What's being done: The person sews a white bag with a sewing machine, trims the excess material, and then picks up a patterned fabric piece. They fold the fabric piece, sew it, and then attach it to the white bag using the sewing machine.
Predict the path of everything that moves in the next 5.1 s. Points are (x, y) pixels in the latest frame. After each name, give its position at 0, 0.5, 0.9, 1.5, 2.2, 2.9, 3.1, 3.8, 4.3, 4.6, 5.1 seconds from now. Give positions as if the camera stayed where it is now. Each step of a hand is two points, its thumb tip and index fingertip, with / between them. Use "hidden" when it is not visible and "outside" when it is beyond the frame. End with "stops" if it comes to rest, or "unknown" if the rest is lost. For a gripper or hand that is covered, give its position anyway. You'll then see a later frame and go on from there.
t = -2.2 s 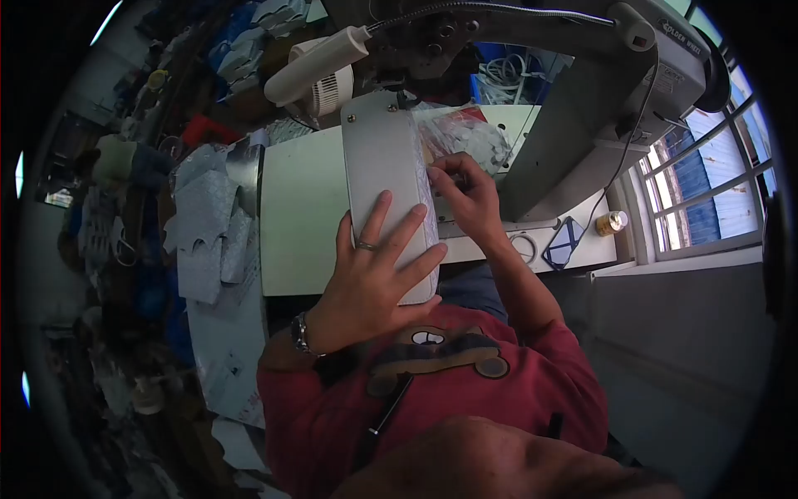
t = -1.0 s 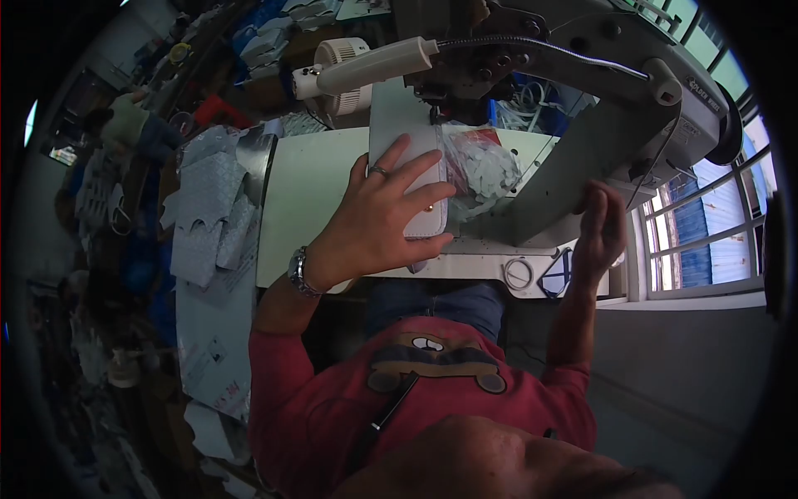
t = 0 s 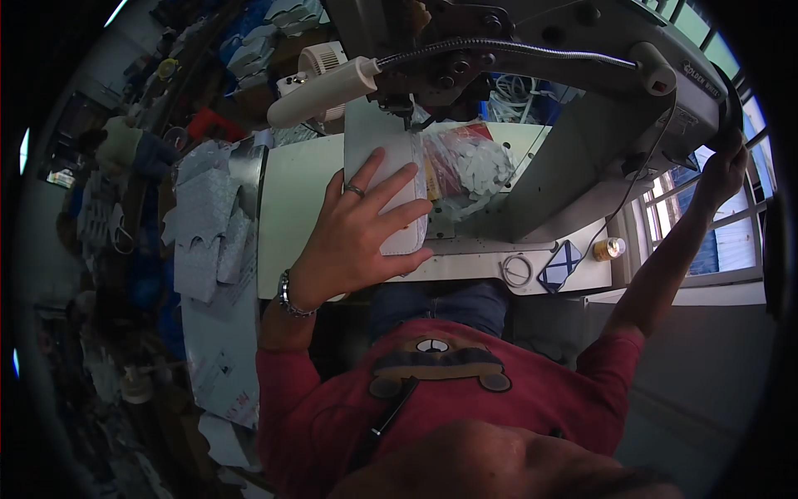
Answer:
white patterned bag with metal studs: (384, 172) (383, 174) (384, 174) (383, 176) (381, 173) (398, 182) (404, 194) (324, 308) (330, 307) (332, 303) (287, 342)
black sewing machine handwheel: (731, 119) (729, 114) (729, 115) (729, 114) (728, 108) (727, 108) (724, 104) (721, 113) stops
left hand: (418, 254)/(421, 209) (414, 255)/(419, 215) (418, 257)/(422, 212) (419, 257)/(423, 211) (420, 240)/(421, 193) (385, 94)/(387, 72) (380, 106)/(358, 84) (259, 281)/(261, 256) (266, 271)/(273, 257) (273, 272)/(278, 258) (229, 367)/(232, 360)
right hand: (735, 133)/(732, 129) (730, 139)/(727, 134) (731, 140)/(727, 134) (728, 141)/(723, 134) (728, 139)/(721, 127) (733, 109)/(733, 107) (730, 99)/(732, 95) (556, 195)/(556, 175) (339, 290)/(321, 280) (388, 209)/(374, 196) (371, 257)/(363, 249)

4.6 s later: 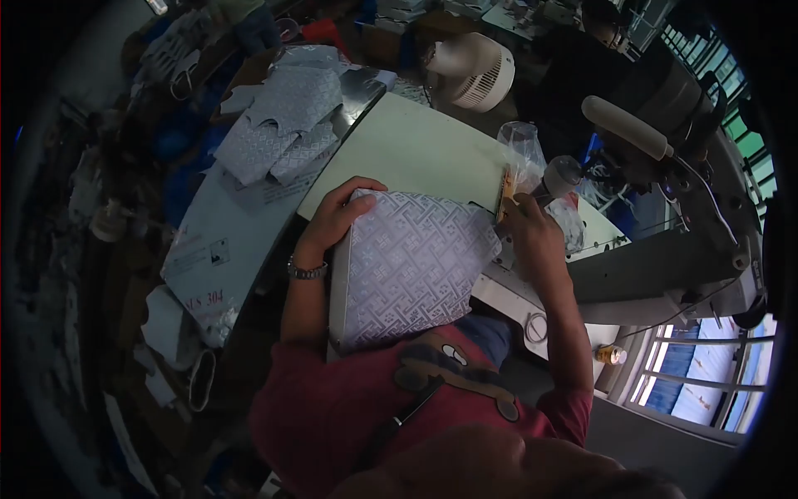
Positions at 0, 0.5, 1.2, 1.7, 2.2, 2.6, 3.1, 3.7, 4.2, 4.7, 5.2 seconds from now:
white patterned bag with metal studs: (409, 266) (308, 272) hidden hidden hidden hidden hidden hidden hidden hidden hidden
white patterned bag with metal studs: (249, 152) (249, 152) (249, 152) (245, 136) (241, 144) (317, 197) (436, 257) (445, 267) (448, 231) (479, 247) (502, 205)
small dark thread snips: hidden hidden hidden hidden hidden (445, 243) (466, 264) (489, 288) (510, 246) (583, 249) (509, 262)
left hand: (372, 200)/(381, 191) (230, 261)/(235, 256) (258, 196)/(258, 198) (256, 168)/(250, 148) (227, 165)/(220, 160) (247, 155)/(249, 150) (430, 195)/(433, 195) (401, 244)/(408, 221) (375, 190)/(382, 148) (471, 137)/(470, 96) (557, 132)/(566, 113)
right hand: (511, 219)/(509, 201) (448, 245)/(445, 233) (469, 294)/(473, 282) (498, 332)/(502, 328) (499, 308)/(502, 305) (449, 244)/(448, 232) (462, 285)/(468, 285) (477, 286)/(478, 284) (498, 242)/(499, 241) (565, 235)/(553, 239) (522, 233)/(513, 234)

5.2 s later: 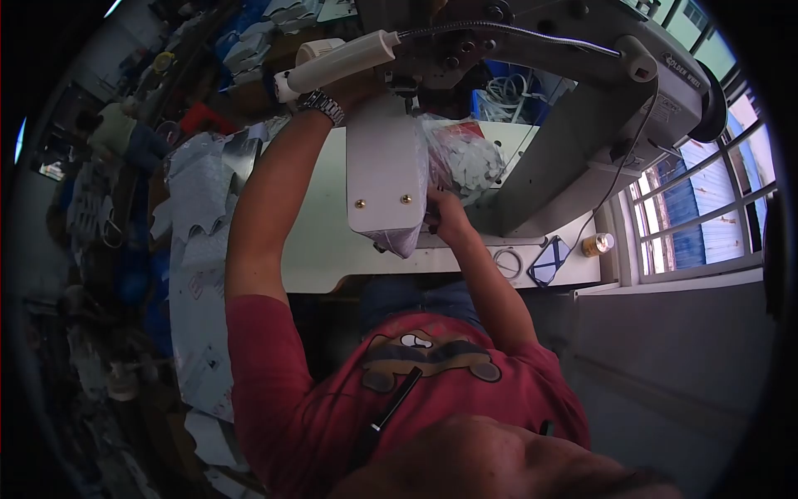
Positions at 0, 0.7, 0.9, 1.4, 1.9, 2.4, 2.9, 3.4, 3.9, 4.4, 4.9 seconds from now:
white patterned bag with metal studs: (387, 172) (394, 151) (392, 140) (390, 136) (396, 125) (401, 126) (397, 124) (353, 128) (357, 137) (357, 136) (356, 154)
small dark thread snips: (431, 217) (432, 220) (432, 220) (433, 222) (436, 211) (434, 193) (441, 193) hidden hidden hidden hidden
left hand: (387, 80)/(386, 60) (417, 225)/(417, 180) (415, 210)/(415, 168) (398, 205)/(413, 177) (395, 165)/(407, 144) (396, 137)/(404, 118) (399, 126)/(404, 103) (418, 143)/(418, 110) (397, 146)/(417, 131) (383, 116)/(407, 104) (395, 104)/(395, 79)
right hand: (426, 184)/(419, 190) (428, 136)/(425, 112) (429, 128)/(425, 111) (420, 212)/(407, 218) (423, 203)/(419, 209) (420, 187)/(421, 192) (429, 181)/(429, 191) (440, 166)/(433, 172) (439, 158)/(432, 157) (437, 171)/(431, 173) (442, 178)/(434, 183)

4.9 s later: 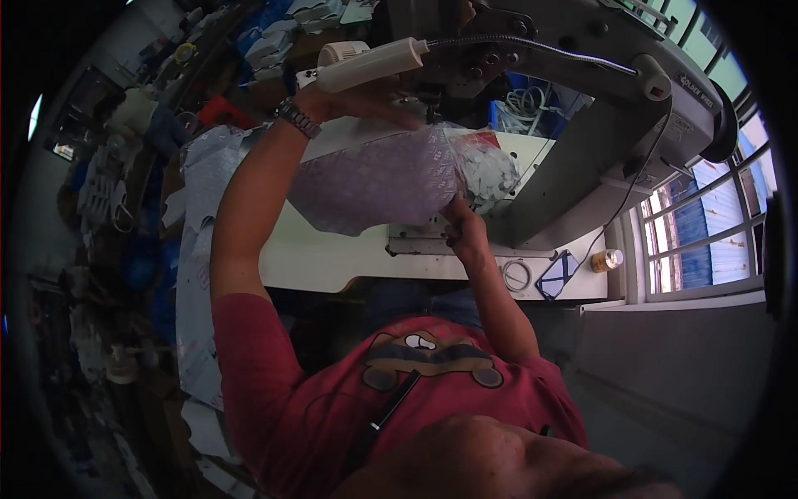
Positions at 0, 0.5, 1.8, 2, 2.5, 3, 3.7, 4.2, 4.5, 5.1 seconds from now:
white patterned bag with metal studs: (372, 175) (382, 210) (406, 182) (406, 171) (406, 157) (405, 146) (411, 147) (374, 143) (369, 156) (376, 157)
small dark thread snips: hidden hidden (457, 243) (457, 236) (455, 215) hidden hidden hidden hidden hidden
left hand: (412, 127)/(413, 95) (427, 134)/(413, 104) (416, 259)/(439, 212) (412, 249)/(434, 220) (408, 206)/(421, 183) (408, 175)/(421, 161) (411, 146)/(418, 126) (430, 161)/(428, 136) (421, 178)/(432, 160) (406, 150)/(425, 140)
right hand: (458, 193)/(449, 197) (432, 233)/(418, 234) (441, 242)/(433, 232) (440, 232)/(434, 225) (436, 213)/(431, 205) (436, 189)/(434, 183) (440, 187)/(437, 186) (461, 192)/(448, 200) (458, 176)/(449, 177) (456, 185)/(451, 191)

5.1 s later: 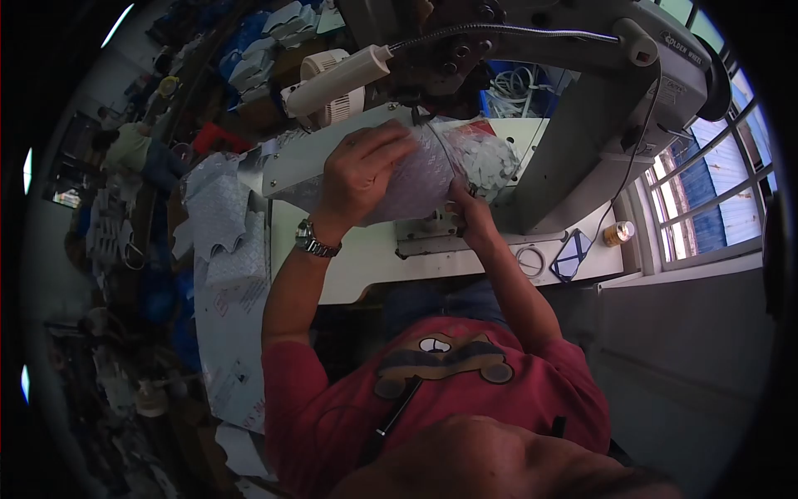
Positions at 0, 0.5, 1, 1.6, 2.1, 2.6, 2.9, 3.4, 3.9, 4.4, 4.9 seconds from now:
white patterned bag with metal studs: (368, 166) (372, 179) (393, 219) (412, 215) (409, 205) (407, 184) (396, 170) (416, 179) (400, 172) stops
small dark thread snips: hidden hidden hidden hidden hidden (473, 225) (495, 228) hidden hidden hidden hidden
left hand: (394, 155)/(411, 143) (403, 133)/(401, 92) (425, 150)/(397, 107) (441, 317)/(450, 229) (439, 309)/(454, 250) (431, 265)/(441, 210) (428, 242)/(437, 190) stops
right hand: (454, 181)/(450, 188) (458, 195)/(454, 200) (442, 229)/(429, 238) (469, 226)/(457, 241) (465, 222)/(452, 235) (460, 212)/(452, 225) (482, 215)/(466, 225) unknown

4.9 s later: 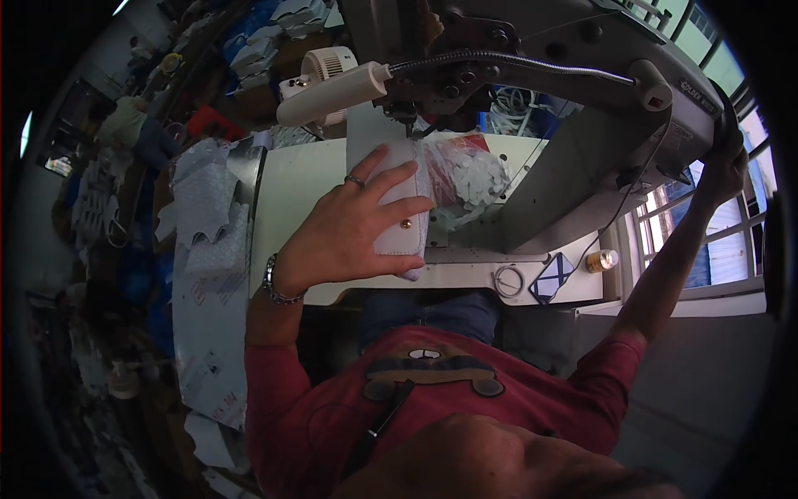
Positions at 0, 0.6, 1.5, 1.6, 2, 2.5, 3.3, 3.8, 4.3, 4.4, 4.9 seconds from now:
white patterned bag with metal studs: (388, 185) (383, 180) (396, 181) (404, 180) (408, 184) (355, 256) (327, 316) (323, 319) (323, 333) stops
left hand: (410, 261)/(424, 206) (408, 258)/(421, 204) (401, 82)/(388, 74) (398, 83)/(382, 75) (385, 91)/(365, 80) (321, 262)/(301, 215) (255, 270)/(269, 270) (251, 282)/(265, 282) (247, 307)/(258, 306) (248, 307)/(258, 306) (251, 301)/(263, 302)
right hand: (732, 131)/(729, 131) (726, 164)/(714, 149) (714, 152)/(711, 146) (706, 160)/(701, 148) (732, 117)/(726, 123) (725, 134)/(720, 131) (326, 308)/(309, 295) (396, 226)/(391, 217) (405, 248)/(404, 240) (411, 258)/(411, 249) (435, 273)/(436, 266)

